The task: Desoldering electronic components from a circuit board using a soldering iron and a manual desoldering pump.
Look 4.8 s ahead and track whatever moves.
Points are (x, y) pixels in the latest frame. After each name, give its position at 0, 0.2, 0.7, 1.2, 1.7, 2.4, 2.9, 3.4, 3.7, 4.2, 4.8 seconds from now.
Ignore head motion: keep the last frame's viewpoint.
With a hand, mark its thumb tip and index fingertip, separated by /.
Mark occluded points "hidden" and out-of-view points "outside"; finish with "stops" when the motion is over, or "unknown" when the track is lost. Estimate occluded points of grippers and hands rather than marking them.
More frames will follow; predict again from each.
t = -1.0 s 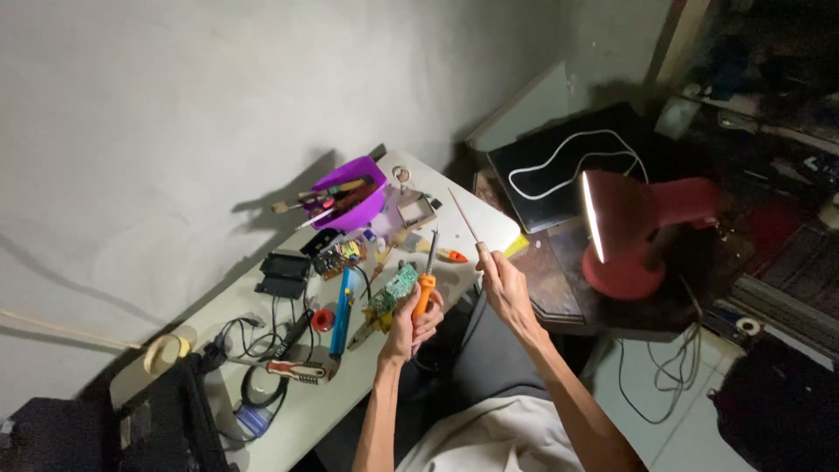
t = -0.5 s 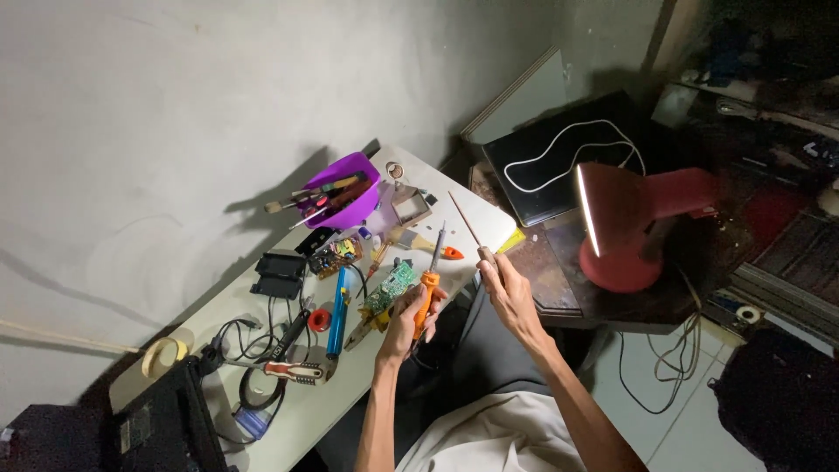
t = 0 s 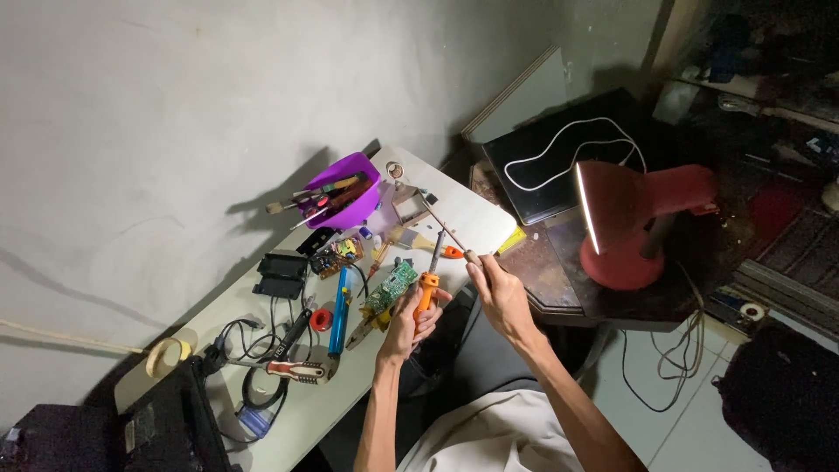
wooden-handled knife: (461, 246) (458, 248) (474, 237) (461, 245) (452, 240) (470, 243) (479, 224) (480, 211) (465, 251) (467, 254) (454, 254)
left hand: (419, 284)/(450, 296) (418, 284)/(446, 299) (422, 283)/(448, 304) (422, 282)/(445, 302) (421, 284)/(440, 304) (430, 290)/(446, 310) (436, 292)/(452, 318) (413, 302)/(423, 328) stops
right hand: (466, 269)/(469, 272) (465, 271)/(472, 279) (482, 258)/(487, 270) (469, 263)/(479, 279) (459, 255)/(467, 272) (479, 260)/(484, 279) (485, 240)/(487, 257) (487, 231)/(494, 237) (475, 269)/(486, 276) (478, 272)/(488, 285) (463, 272)/(477, 284)

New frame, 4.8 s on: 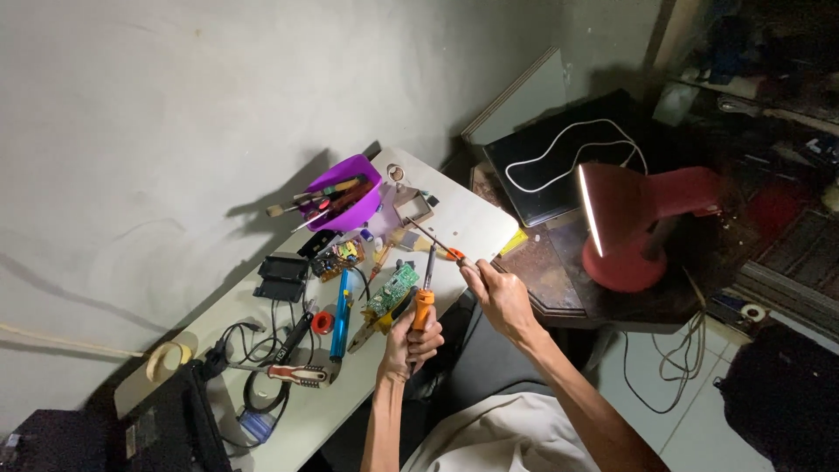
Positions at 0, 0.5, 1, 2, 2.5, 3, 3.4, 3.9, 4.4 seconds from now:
orange-handled soldering iron: (425, 298) (431, 313) (421, 301) (412, 305) (408, 307) (417, 304) (432, 289) (418, 273) (458, 267)
wooden-handled knife: (455, 256) (469, 226) (453, 255) (474, 204) (450, 197) (447, 203) (440, 207) stops
left hand: (418, 301)/(426, 327) (420, 312)/(426, 344) (411, 305)/(419, 332) (404, 312)/(418, 336) (403, 319)/(422, 328) (417, 317)/(429, 311) (434, 301)/(435, 296) (428, 278)/(419, 266) (370, 315)/(373, 311)
right hand: (464, 273)/(478, 286) (471, 240)/(482, 256) (465, 270)/(481, 285) (482, 224)/(492, 234) (457, 209)/(462, 195) (459, 222)/(471, 206) (456, 295)/(459, 329) (443, 301)/(434, 316) (496, 275)/(480, 270)

